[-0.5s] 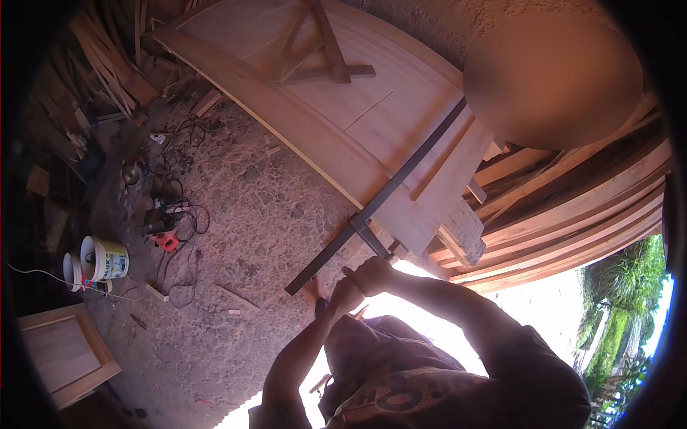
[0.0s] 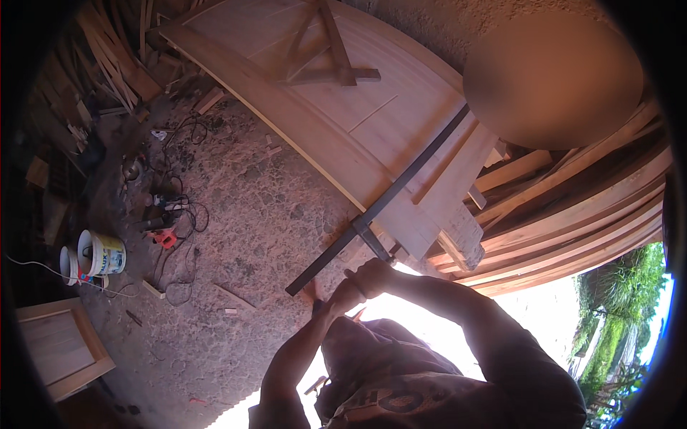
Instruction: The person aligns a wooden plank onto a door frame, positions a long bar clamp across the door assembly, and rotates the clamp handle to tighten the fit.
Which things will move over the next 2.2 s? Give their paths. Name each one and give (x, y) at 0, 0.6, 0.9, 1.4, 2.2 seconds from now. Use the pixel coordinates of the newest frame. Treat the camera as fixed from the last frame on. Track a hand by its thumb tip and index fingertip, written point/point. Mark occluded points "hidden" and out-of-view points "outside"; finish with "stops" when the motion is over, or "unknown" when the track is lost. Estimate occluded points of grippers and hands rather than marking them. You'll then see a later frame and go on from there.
long black bar clamp: (377, 207) (380, 208) (377, 208) (384, 194) (388, 194)
left hand: (363, 296)/(360, 292) (366, 293)/(362, 289) (360, 291)/(357, 285) (351, 289)/(346, 276) (381, 265)/(402, 240)
right hand: (361, 287)/(351, 274) (362, 287)/(352, 272) (360, 283)/(357, 275) (367, 291)/(352, 275) (336, 373)/(340, 371)

